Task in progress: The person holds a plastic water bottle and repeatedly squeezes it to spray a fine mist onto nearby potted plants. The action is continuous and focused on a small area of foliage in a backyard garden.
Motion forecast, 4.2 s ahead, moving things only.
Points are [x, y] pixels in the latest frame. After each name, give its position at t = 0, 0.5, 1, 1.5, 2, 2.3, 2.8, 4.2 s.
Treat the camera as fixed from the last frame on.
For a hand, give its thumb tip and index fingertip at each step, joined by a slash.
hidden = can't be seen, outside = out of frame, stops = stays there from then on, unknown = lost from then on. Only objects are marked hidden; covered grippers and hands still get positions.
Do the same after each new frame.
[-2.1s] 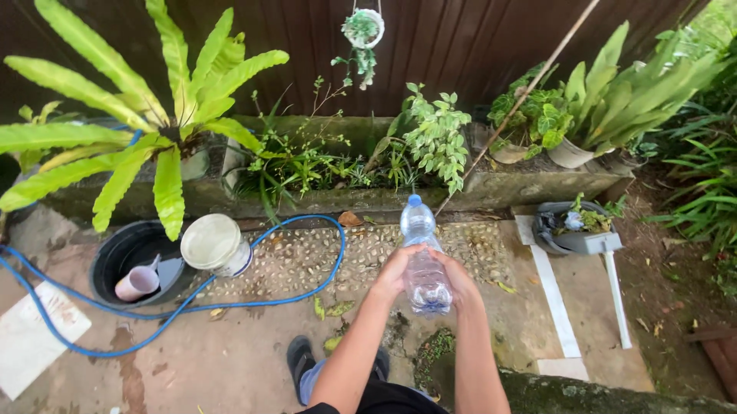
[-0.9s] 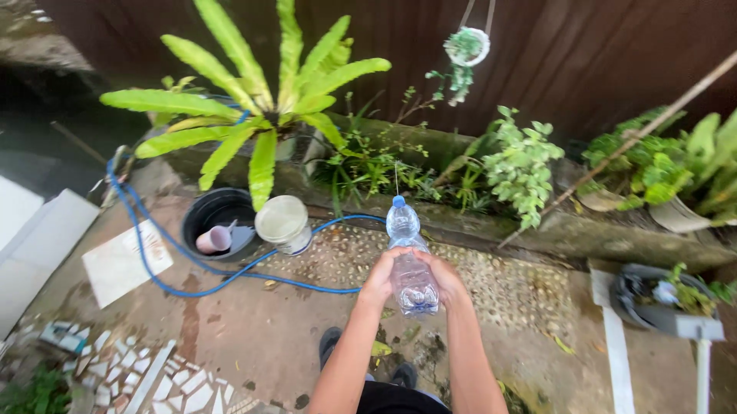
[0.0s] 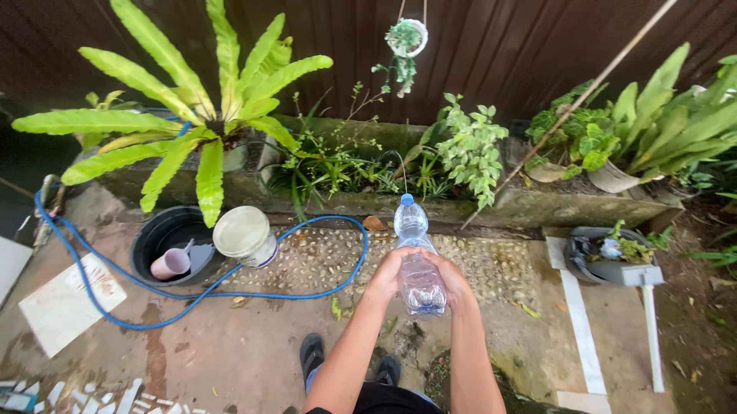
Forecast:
clear plastic water bottle with blue cap: [417, 258] [396, 255] [375, 256] [404, 232] [412, 219] [409, 220] [390, 228] [318, 237]
left hand: [422, 248]/[422, 251] [402, 244]/[401, 249] [377, 246]/[378, 250] [396, 213]/[396, 207] [409, 222]/[402, 202] [410, 222]/[403, 203] [395, 207]/[399, 213] [317, 227]/[322, 231]
right hand: [419, 251]/[418, 255] [398, 248]/[398, 252] [376, 246]/[375, 253] [423, 222]/[407, 225] [434, 214]/[407, 217] [435, 214]/[408, 212] [399, 210]/[387, 225] [312, 226]/[322, 236]

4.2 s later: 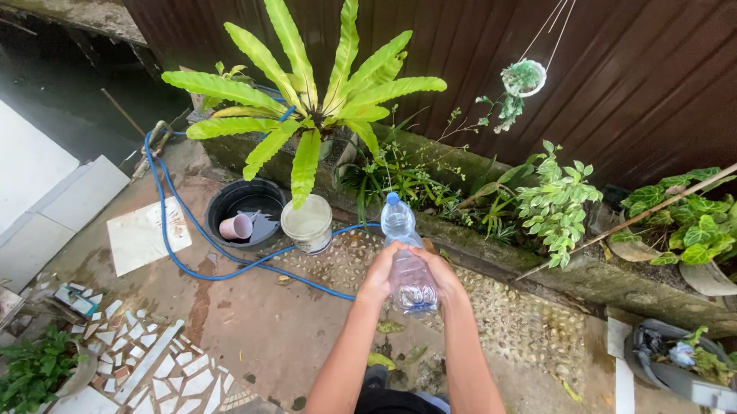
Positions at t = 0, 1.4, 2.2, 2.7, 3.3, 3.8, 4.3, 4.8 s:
clear plastic water bottle with blue cap: [407, 256] [559, 316] [522, 299] [512, 294] [591, 333] [606, 346] [592, 337] [603, 355]
left hand: [409, 247]/[412, 252] [564, 307]/[561, 311] [521, 289]/[525, 292] [508, 284]/[512, 285] [599, 326]/[595, 330] [626, 339]/[623, 345] [608, 330]/[603, 335] [630, 351]/[625, 356]
right hand: [406, 245]/[408, 256] [572, 307]/[559, 314] [530, 288]/[521, 296] [521, 283]/[515, 291] [602, 325]/[589, 332] [614, 336]/[598, 342] [601, 328]/[590, 336] [613, 353]/[599, 358]

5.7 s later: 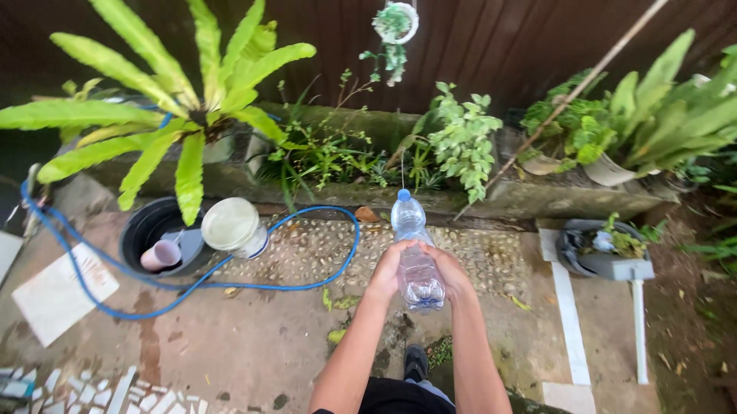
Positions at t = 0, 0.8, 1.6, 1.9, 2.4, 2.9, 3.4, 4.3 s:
clear plastic water bottle with blue cap: [416, 253] [426, 252] [453, 263] [426, 260] [376, 261] [393, 261] [405, 262] [356, 265]
left hand: [417, 241]/[422, 243] [429, 241]/[433, 243] [460, 249]/[460, 253] [433, 248]/[435, 251] [379, 248]/[383, 249] [397, 249]/[401, 249] [408, 248]/[411, 250] [355, 252]/[359, 253]
right hand: [419, 240]/[419, 250] [428, 239]/[427, 248] [459, 251]/[460, 263] [431, 243]/[428, 254] [375, 247]/[375, 257] [394, 248]/[395, 258] [415, 248]/[412, 257] [357, 253]/[359, 259]

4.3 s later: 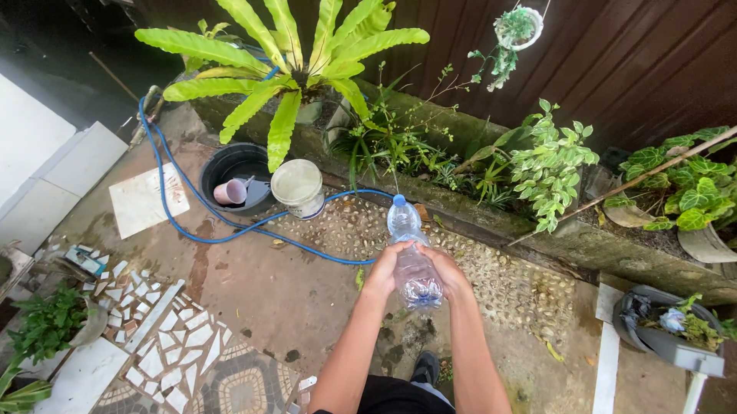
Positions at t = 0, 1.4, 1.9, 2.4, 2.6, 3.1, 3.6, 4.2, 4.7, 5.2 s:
clear plastic water bottle with blue cap: [411, 255] [451, 265] [488, 280] [485, 287] [471, 282] [430, 267] [441, 269] [492, 292] [506, 306] [477, 284]
left hand: [416, 242]/[418, 245] [459, 251]/[455, 255] [502, 267]/[495, 272] [498, 275]/[491, 280] [484, 268]/[477, 273] [437, 253]/[433, 258] [449, 256]/[444, 260] [505, 282]/[499, 285] [524, 293]/[515, 297] [490, 271]/[480, 275]
right hand: [417, 244]/[416, 250] [454, 253]/[452, 261] [504, 274]/[496, 279] [504, 283]/[497, 290] [487, 276]/[480, 283] [442, 257]/[437, 264] [456, 258]/[451, 266] [504, 281]/[492, 287] [527, 306]/[516, 311] [491, 275]/[481, 282]

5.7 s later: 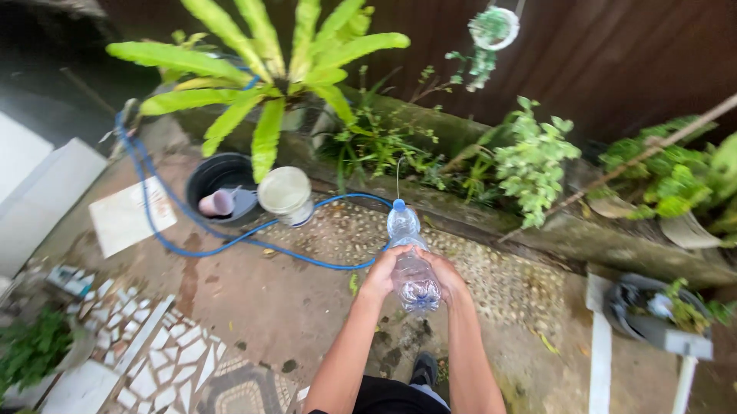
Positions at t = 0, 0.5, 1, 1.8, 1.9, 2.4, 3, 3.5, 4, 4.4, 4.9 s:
clear plastic water bottle with blue cap: [411, 259] [389, 256] [445, 273] [500, 296] [496, 293] [480, 270] [450, 266] [466, 274] [497, 295] [498, 300] [466, 280]
left hand: [416, 243]/[413, 250] [393, 241]/[392, 247] [454, 258]/[448, 263] [516, 281]/[504, 285] [513, 278]/[502, 282] [496, 256]/[485, 263] [462, 251]/[454, 257] [480, 260]/[470, 265] [513, 282]/[499, 286] [517, 286]/[504, 289] [482, 266]/[472, 271]
right hand: [411, 246]/[409, 254] [392, 245]/[390, 251] [450, 260]/[445, 267] [517, 293]/[508, 297] [513, 287]/[505, 292] [490, 265]/[485, 272] [463, 258]/[457, 263] [481, 268]/[477, 275] [511, 287]/[506, 294] [517, 298]/[510, 304] [482, 274]/[478, 283]

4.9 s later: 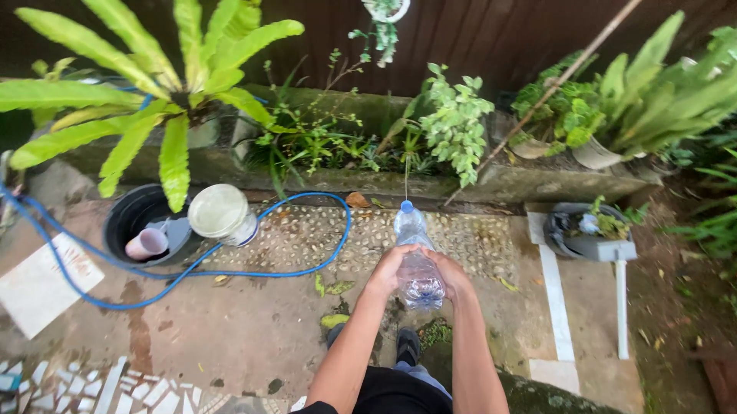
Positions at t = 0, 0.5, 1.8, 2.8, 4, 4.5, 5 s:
clear plastic water bottle with blue cap: [416, 258] [378, 256] [387, 257] [386, 256] [405, 255] [363, 252] [357, 247]
left hand: [426, 241]/[419, 248] [383, 240]/[381, 246] [392, 242]/[389, 249] [391, 240]/[389, 247] [413, 240]/[408, 245] [365, 239]/[365, 241] [361, 236]/[362, 237]
right hand: [429, 248]/[429, 256] [392, 244]/[391, 250] [394, 245]/[392, 251] [398, 243]/[398, 249] [410, 243]/[410, 250] [362, 241]/[364, 248] [360, 239]/[363, 242]

